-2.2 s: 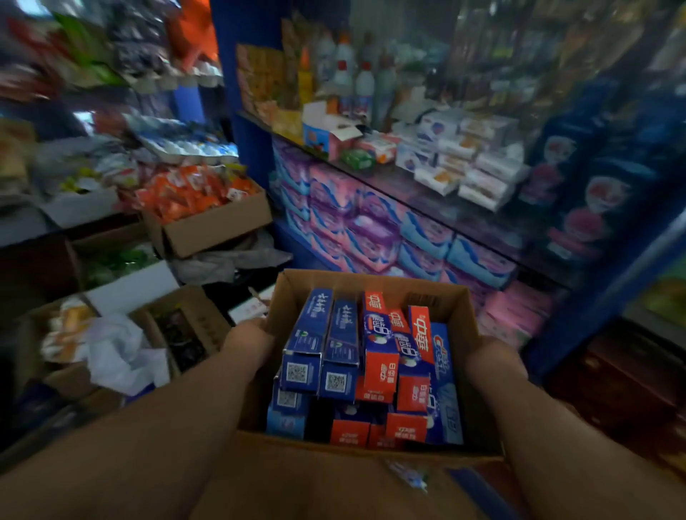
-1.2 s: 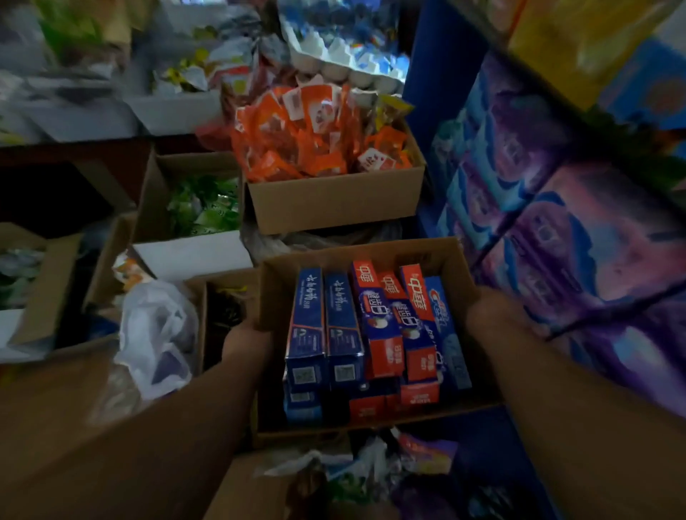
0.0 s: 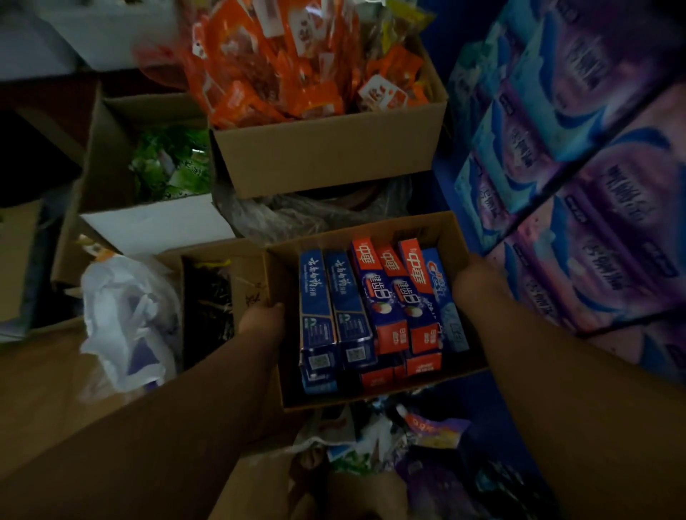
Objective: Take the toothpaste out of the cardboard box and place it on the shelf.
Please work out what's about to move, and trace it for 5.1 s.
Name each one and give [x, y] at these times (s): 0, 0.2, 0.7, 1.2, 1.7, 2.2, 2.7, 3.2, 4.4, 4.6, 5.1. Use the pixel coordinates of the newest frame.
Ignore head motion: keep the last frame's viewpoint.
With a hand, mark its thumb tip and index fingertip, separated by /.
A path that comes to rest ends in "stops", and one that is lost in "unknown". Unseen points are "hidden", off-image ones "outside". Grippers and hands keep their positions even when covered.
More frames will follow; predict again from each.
open cardboard box of toothpaste: [373, 311] [374, 323] [350, 296] stops
dark blue Yunnan Baiyao toothpaste box: [316, 309] [316, 309] [316, 309] [332, 294] [342, 253] outside hidden hidden hidden hidden hidden
left hand: [281, 305]/[280, 304] [283, 295]/[279, 297] [307, 321]/[310, 335] [289, 294]/[316, 316] [297, 203]/[317, 240] unknown
right hand: [472, 268]/[472, 268] [446, 254]/[441, 262] [338, 323]/[356, 287] [299, 340]/[326, 291] [342, 233]/[362, 220] unknown

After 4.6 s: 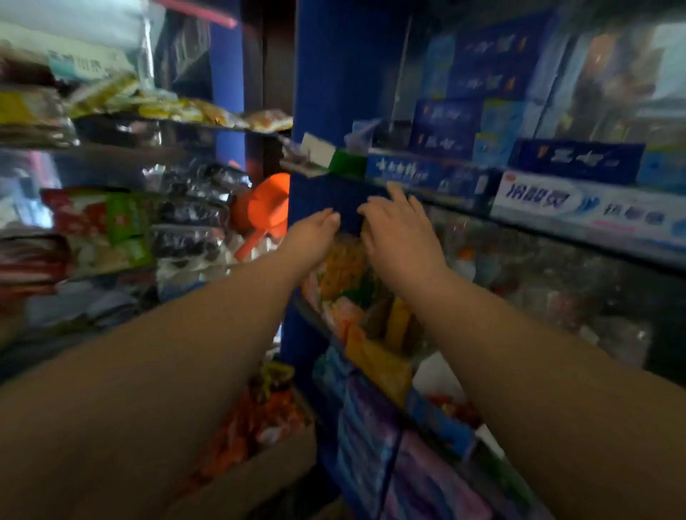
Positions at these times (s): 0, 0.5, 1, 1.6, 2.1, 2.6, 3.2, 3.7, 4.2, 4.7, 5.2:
dark blue Yunnan Baiyao toothpaste box: outside outside outside outside outside [300, 322] [430, 133] [416, 161] [411, 164] [409, 164] [426, 168]
left hand: [336, 218]/[331, 216] [267, 508]/[264, 494] outside outside outside [239, 314]/[242, 303] [413, 151]/[376, 131] [415, 171]/[392, 154] [397, 189]/[394, 165] [410, 171]/[393, 159] [320, 307]/[307, 296]
right hand: [366, 223]/[359, 205] [294, 510]/[292, 486] outside outside [310, 489]/[317, 456] [364, 304]/[390, 255] [485, 129]/[514, 116] [455, 158]/[483, 154] [447, 165]/[475, 153] [443, 164]/[472, 155] [335, 313]/[343, 288]

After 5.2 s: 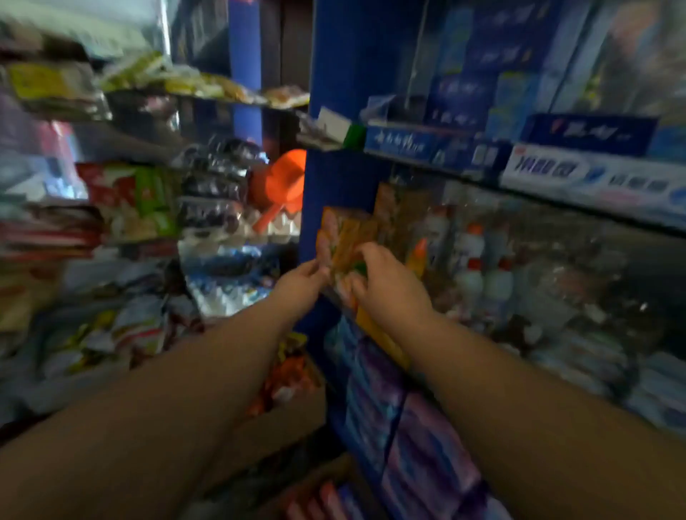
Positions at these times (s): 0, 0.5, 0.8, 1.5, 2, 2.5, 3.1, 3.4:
dark blue Yunnan Baiyao toothpaste box: outside outside outside outside outside [283, 384] [403, 108] [458, 61]
left hand: [334, 269]/[322, 261] outside outside outside outside [277, 374]/[282, 370] [389, 135]/[396, 117] [448, 98]/[433, 71]
right hand: [348, 273]/[355, 252] outside outside outside outside [314, 367]/[335, 370] [457, 114]/[467, 93] [528, 46]/[534, 29]

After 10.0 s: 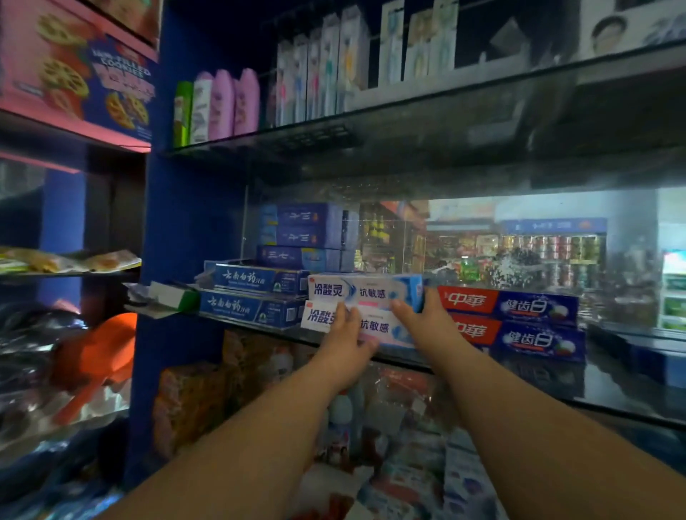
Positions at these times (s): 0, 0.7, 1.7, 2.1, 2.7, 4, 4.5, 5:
pair of white and light blue toothpaste boxes: [362, 308] [366, 312] [356, 312] [342, 316] [383, 316] stops
left hand: [378, 335]/[354, 302] [375, 323]/[349, 299] [360, 320]/[336, 291] [355, 324]/[326, 289] [325, 370]/[301, 337] outside outside outside
right hand: [392, 300]/[406, 293] [414, 284]/[438, 298] [395, 282]/[423, 289] [373, 273]/[401, 266] [319, 336]/[342, 318] outside outside outside

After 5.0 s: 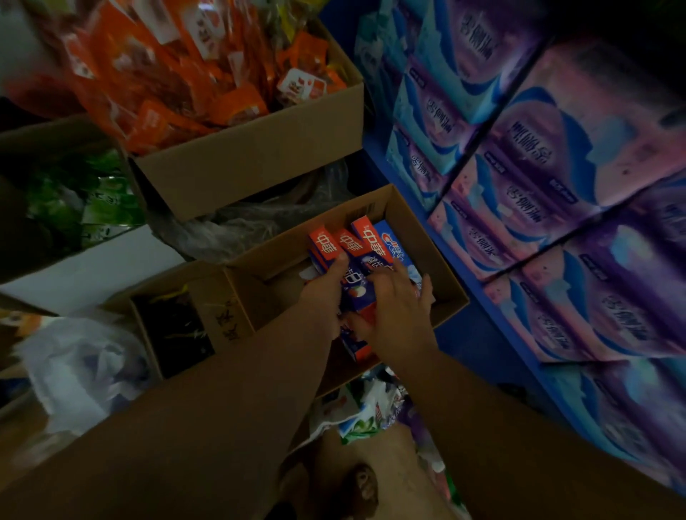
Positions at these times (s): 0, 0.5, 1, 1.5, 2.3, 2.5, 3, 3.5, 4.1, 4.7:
pair of red and blue Zhonghua toothpaste boxes: [354, 273] [358, 276] [363, 289] [428, 73] hidden hidden hidden hidden hidden hidden
left hand: [348, 255]/[344, 272] [353, 262]/[350, 273] [351, 273]/[351, 288] [438, 71]/[474, 102] unknown
right hand: [343, 310]/[365, 274] [376, 274]/[386, 272] [371, 283]/[379, 271] [486, 123]/[523, 41] unknown

